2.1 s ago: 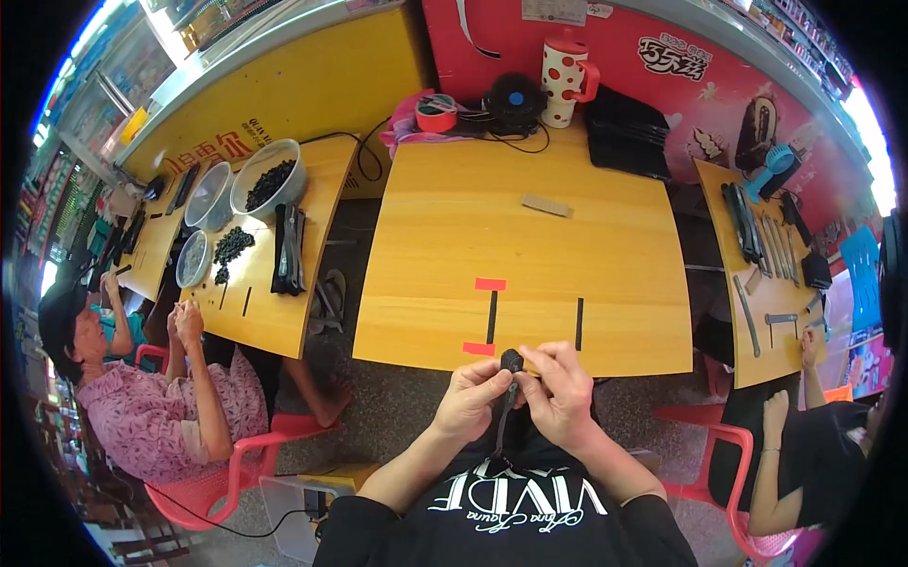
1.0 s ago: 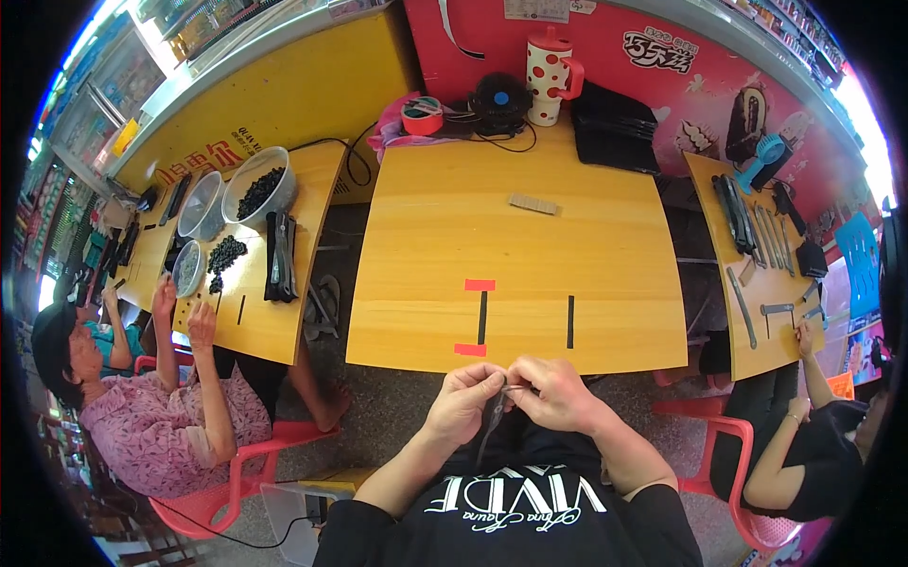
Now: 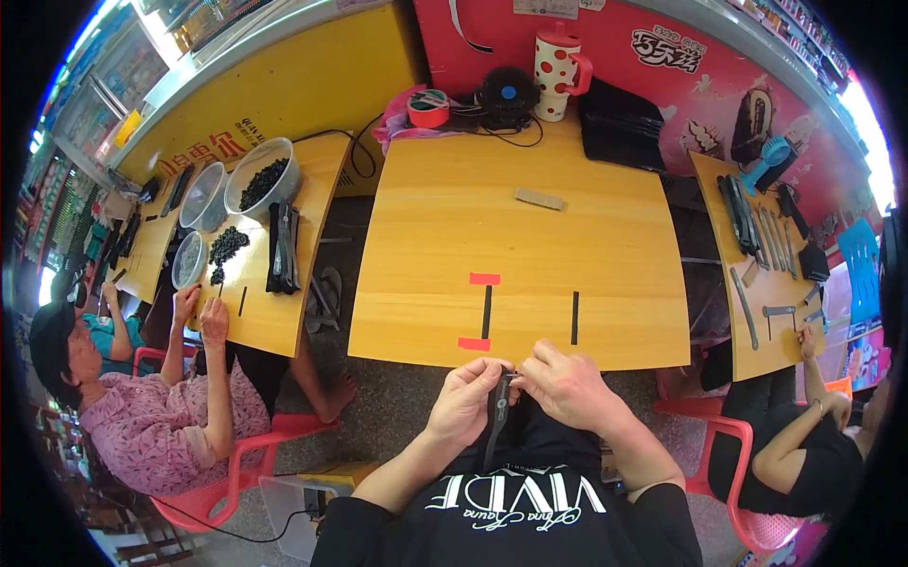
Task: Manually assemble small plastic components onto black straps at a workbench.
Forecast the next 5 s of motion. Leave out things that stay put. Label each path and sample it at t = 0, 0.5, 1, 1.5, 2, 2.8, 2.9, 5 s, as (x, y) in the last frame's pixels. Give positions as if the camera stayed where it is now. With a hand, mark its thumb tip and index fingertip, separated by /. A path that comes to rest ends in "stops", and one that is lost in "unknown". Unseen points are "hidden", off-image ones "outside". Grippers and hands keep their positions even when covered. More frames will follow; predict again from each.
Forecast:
black strap with white logo: (498, 418) (501, 421) (472, 385) (341, 281) (570, 314) (593, 325) (586, 321) (440, 283)
left hand: (493, 364)/(512, 367) (496, 368)/(516, 372) (455, 326)/(474, 342) (298, 228)/(318, 230) (590, 232)/(605, 265) (594, 238)/(612, 261) (587, 234)/(606, 258) outside
right hand: (518, 383)/(530, 376) (512, 396)/(528, 382) (496, 437)/(533, 430) (573, 420)/(616, 411) (637, 173)/(656, 190) (586, 178)/(596, 183) (593, 179)/(602, 184) (636, 212)/(642, 216)

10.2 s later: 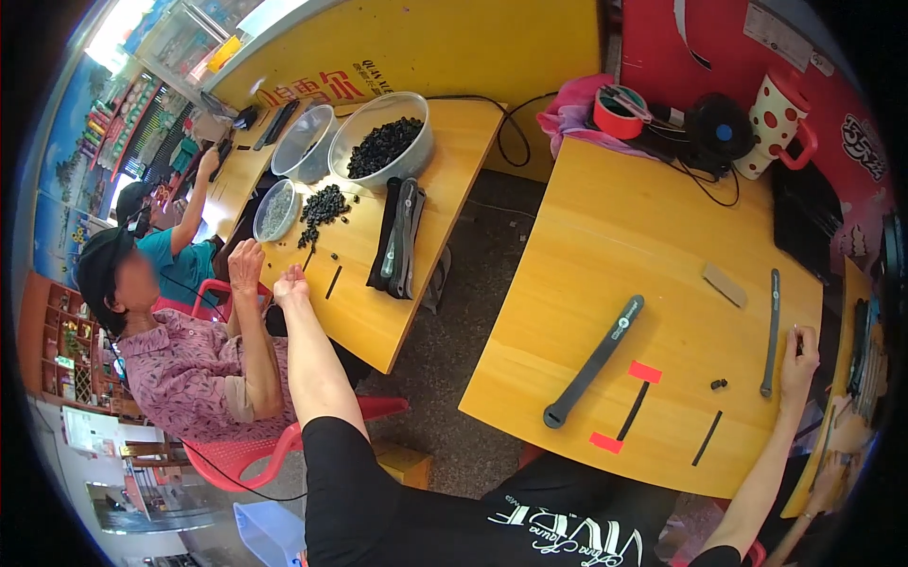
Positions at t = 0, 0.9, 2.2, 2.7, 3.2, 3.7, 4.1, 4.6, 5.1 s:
left hand: (276, 275)/(281, 270) (280, 262)/(285, 257) (531, 276)/(550, 242) (684, 366)/(716, 335) (659, 385)/(668, 372) (682, 386)/(694, 377) (587, 323)/(596, 311) (322, 274)/(316, 268) (301, 273)/(299, 270)

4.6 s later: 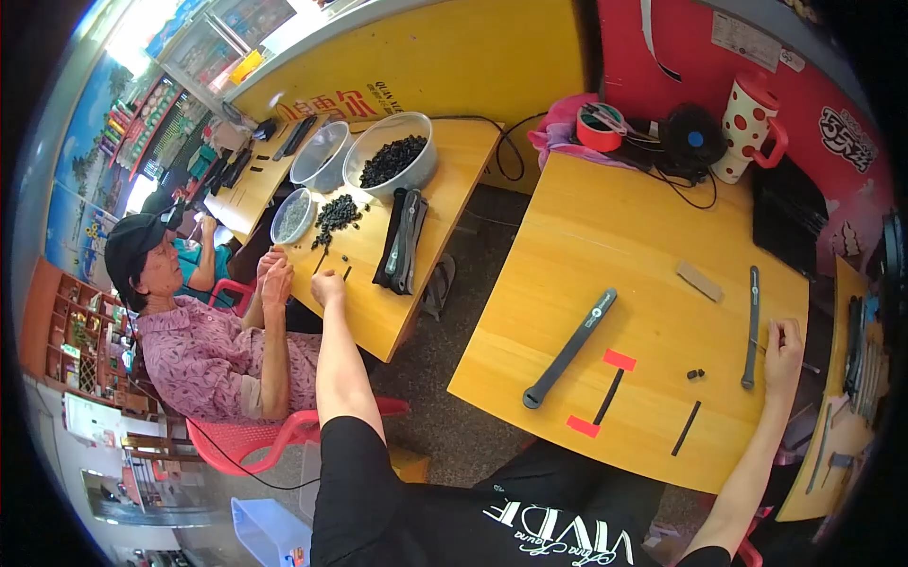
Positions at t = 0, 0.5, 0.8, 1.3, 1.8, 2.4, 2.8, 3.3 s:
left hand: (334, 276)/(330, 271) (315, 274)/(314, 272) (306, 269)/(304, 264) (277, 280)/(283, 267) (297, 269)/(311, 264) (396, 341)/(397, 333) (585, 369)/(593, 358) (684, 378)/(691, 366)

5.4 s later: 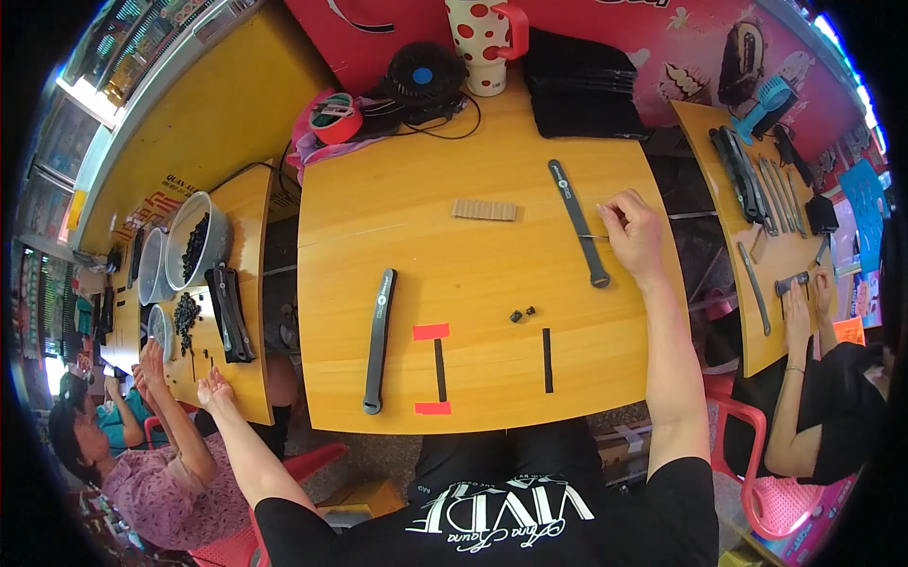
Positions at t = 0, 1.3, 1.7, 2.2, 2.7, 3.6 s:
tiny metal spring: hidden hidden (507, 287) (514, 283) (521, 278) (525, 279)
left hand: (197, 379)/(204, 376) (454, 312)/(474, 256) (478, 295)/(484, 255) (502, 282)/(504, 273) (515, 283)/(510, 279) (523, 289)/(522, 276)

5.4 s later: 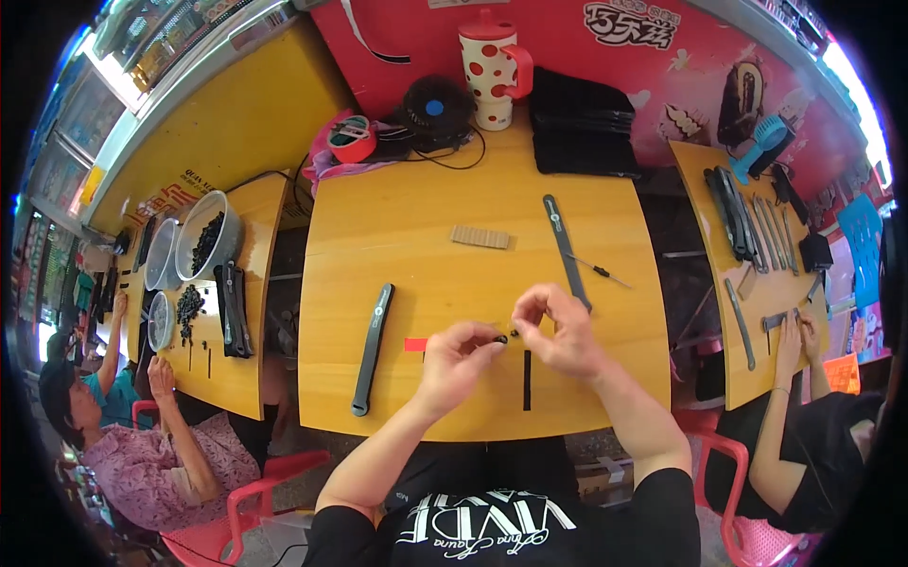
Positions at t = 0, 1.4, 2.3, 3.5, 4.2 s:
small black plastic barrel: (499, 339) (511, 384) (502, 347) (510, 375) (492, 361)
left hand: (501, 348)/(498, 338) (513, 394)/(516, 384) (504, 351)/(504, 344) (498, 367)/(506, 363) (485, 367)/(491, 357)
right hand: (520, 321)/(523, 307) (527, 341)/(516, 326) (518, 347)/(510, 337) (533, 334)/(531, 328) (525, 349)/(523, 343)

